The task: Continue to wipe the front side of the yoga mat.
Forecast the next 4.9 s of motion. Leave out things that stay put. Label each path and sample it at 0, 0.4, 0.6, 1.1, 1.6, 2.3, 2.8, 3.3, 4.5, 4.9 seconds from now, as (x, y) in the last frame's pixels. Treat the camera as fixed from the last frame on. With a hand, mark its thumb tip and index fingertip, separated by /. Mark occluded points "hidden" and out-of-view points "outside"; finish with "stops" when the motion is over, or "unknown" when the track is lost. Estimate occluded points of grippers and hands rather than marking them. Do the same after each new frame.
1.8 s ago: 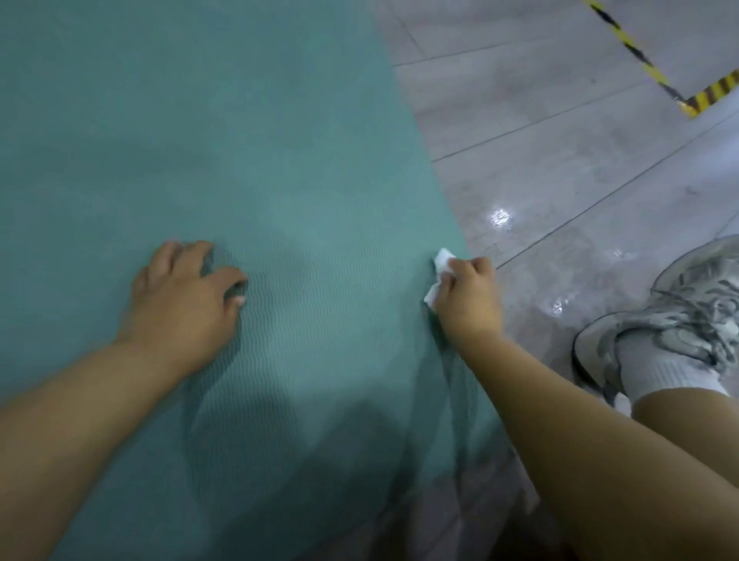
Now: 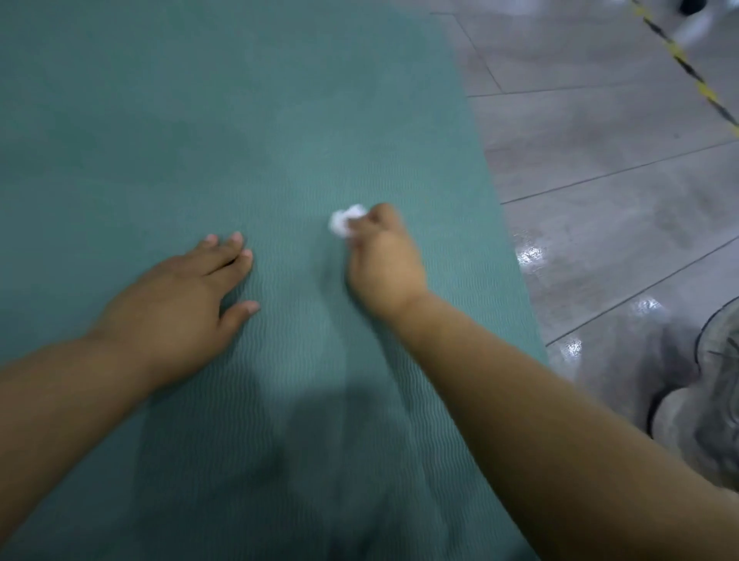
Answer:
white wipe: (348, 221) (396, 217) (217, 292) (173, 271) (160, 355) (322, 302) (291, 388) (281, 448) (426, 534) outside
left hand: (259, 303)/(239, 256) (193, 327)/(169, 293) (162, 338)/(161, 279) (141, 341)/(121, 246) (135, 338)/(101, 249) (132, 337)/(102, 254) (133, 335)/(102, 255) (124, 379)/(123, 304) outside/(107, 492) outside
right hand: (365, 231)/(358, 214) (387, 235)/(386, 214) (243, 318)/(224, 290) (198, 294)/(171, 262) (174, 382)/(156, 355) (322, 324)/(315, 296) (293, 418)/(285, 385) (285, 472)/(278, 441) outside/(425, 515) outside

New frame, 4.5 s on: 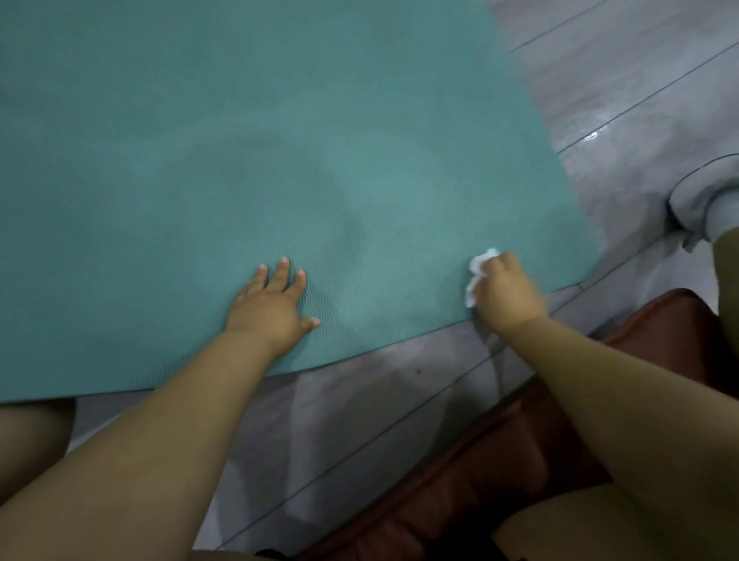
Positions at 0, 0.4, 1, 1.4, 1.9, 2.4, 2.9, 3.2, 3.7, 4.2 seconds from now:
green yoga mat: (242, 156) (242, 156) (139, 151) (47, 135) (238, 143) (284, 173) stops
white wipe: (478, 273) (405, 322) (452, 221) hidden outside (585, 132) (467, 121) (468, 86) (406, 87) (412, 117)
left hand: (319, 314)/(301, 263) (312, 373)/(301, 299) (282, 275)/(271, 273) (363, 97)/(334, 159) (643, 319)/(582, 298) (396, 263)/(376, 259) (330, 194)/(300, 157) (318, 197)/(281, 161) (317, 228)/(287, 164) (318, 228)/(289, 169)
right hand: (480, 285)/(476, 266) (420, 333)/(406, 304) (450, 242)/(438, 217) outside outside (608, 152)/(558, 139) (478, 126)/(472, 104) (474, 96)/(467, 96) (396, 95)/(409, 102) (406, 131)/(406, 134)

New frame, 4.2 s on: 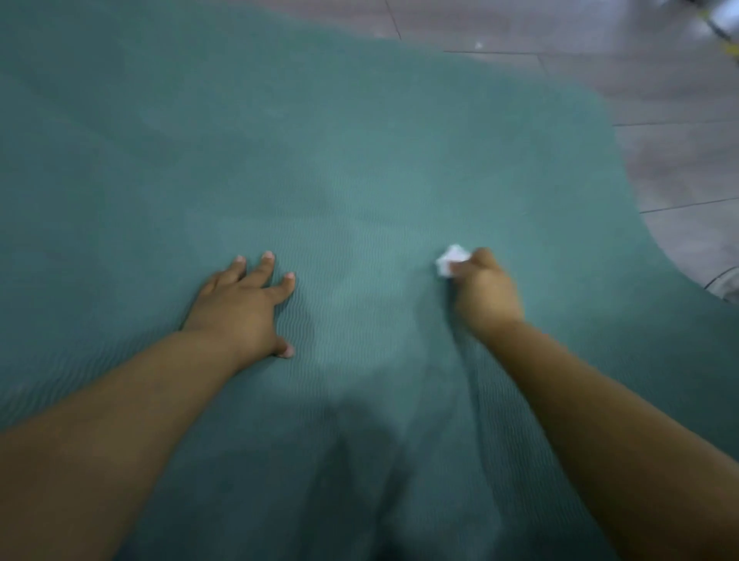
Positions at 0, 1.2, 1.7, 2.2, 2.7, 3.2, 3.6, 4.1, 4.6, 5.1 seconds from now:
white wipe: (451, 260) (477, 373) (514, 414) (507, 474) (426, 533) (349, 546) outside (289, 504) (354, 423) (415, 361)
left hand: (301, 348)/(295, 264) (291, 492)/(297, 388) (289, 491)/(293, 389) (280, 510)/(287, 431) outside/(277, 484) outside/(214, 510) outside/(191, 510) outside/(188, 510) (160, 464)/(178, 398) (180, 461)/(187, 401)
right hand: (440, 272)/(439, 275) (467, 405)/(463, 376) (509, 449)/(505, 420) (510, 502)/(504, 470) outside/(429, 548) outside/(352, 541) outside (287, 540)/(282, 501) (349, 444)/(345, 430) (411, 374)/(405, 363)

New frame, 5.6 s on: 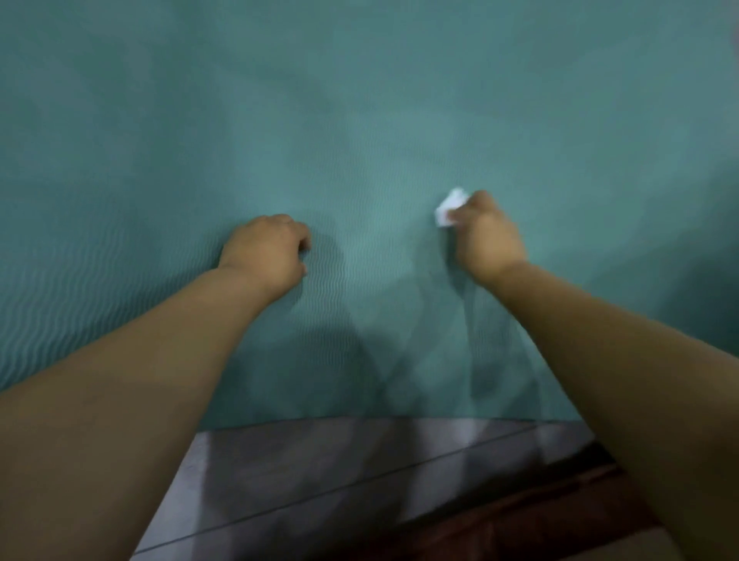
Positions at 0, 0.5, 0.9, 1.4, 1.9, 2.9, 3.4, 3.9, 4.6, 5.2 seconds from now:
green yoga mat: (352, 168) (352, 168) (352, 168) (352, 168) (352, 168) (352, 168) (352, 168) (352, 168) (352, 168) (282, 158)
white wipe: (450, 207) (375, 247) (357, 223) (402, 141) (418, 99) (420, 88) (382, 96) (309, 248) (388, 305) (416, 380)
left hand: (308, 265)/(306, 241) (309, 246)/(298, 202) (313, 244)/(303, 200) (304, 221)/(296, 200) (296, 220)/(302, 194) (279, 224)/(252, 145) (281, 223)/(252, 138) (270, 224)/(266, 176) (227, 364)/(241, 308) (226, 406)/(232, 371)
right hand: (450, 223)/(444, 210) (379, 255)/(376, 249) (376, 237)/(362, 233) (413, 155)/(404, 147) (425, 115)/(416, 108) (415, 103)/(414, 91) (387, 108)/(371, 95) (320, 257)/(313, 256) (394, 343)/(385, 314) (419, 424)/(401, 374)

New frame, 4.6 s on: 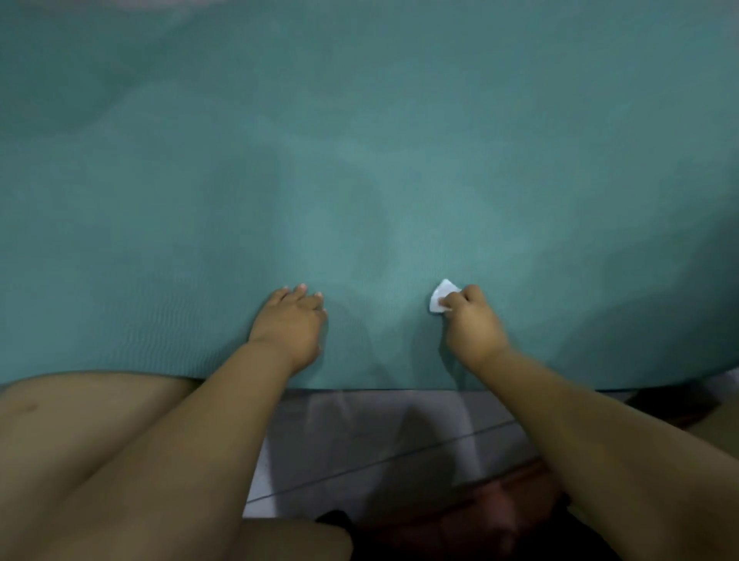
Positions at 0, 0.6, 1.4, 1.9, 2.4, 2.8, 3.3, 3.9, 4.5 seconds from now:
green yoga mat: (352, 179) (350, 199) (248, 142) (309, 132) (396, 173) (443, 178) (445, 210) (416, 201) (416, 201)
white wipe: (443, 296) (474, 355) (690, 131) hidden outside outside (722, 251) (577, 207) (471, 190)
left hand: (322, 343)/(328, 302) (327, 371)/(326, 349) (314, 278)/(312, 251) outside/(698, 209) (737, 330)/(682, 326) (632, 349)/(605, 344) (584, 413)/(566, 387) (430, 286)/(401, 222) (423, 245)/(390, 244)
right hand: (451, 327)/(441, 305) (480, 391)/(460, 352) (708, 172)/(659, 133) unknown

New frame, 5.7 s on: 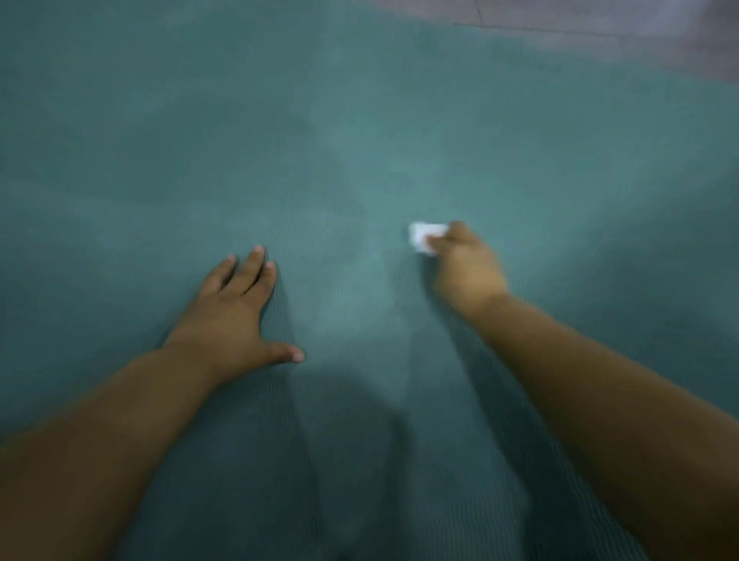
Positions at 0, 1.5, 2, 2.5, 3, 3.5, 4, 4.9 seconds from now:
green yoga mat: (346, 249) (346, 249) (346, 249) (346, 249) (346, 249) (346, 249) (346, 249) (260, 226)
white wipe: (426, 237) (339, 414) (382, 418) (440, 444) (458, 500) (469, 551) outside outside
left hand: (308, 349)/(269, 250) (296, 438)/(272, 326) (295, 431)/(270, 335) (260, 527)/(260, 427) outside/(257, 449) outside/(248, 469) outside/(189, 528) outside/(243, 556)
right hand: (439, 251)/(431, 230) (356, 450)/(342, 410) (380, 471)/(376, 418) (428, 491)/(433, 433) (466, 544)/(456, 489) outside/(474, 551) outside/(423, 548) outside

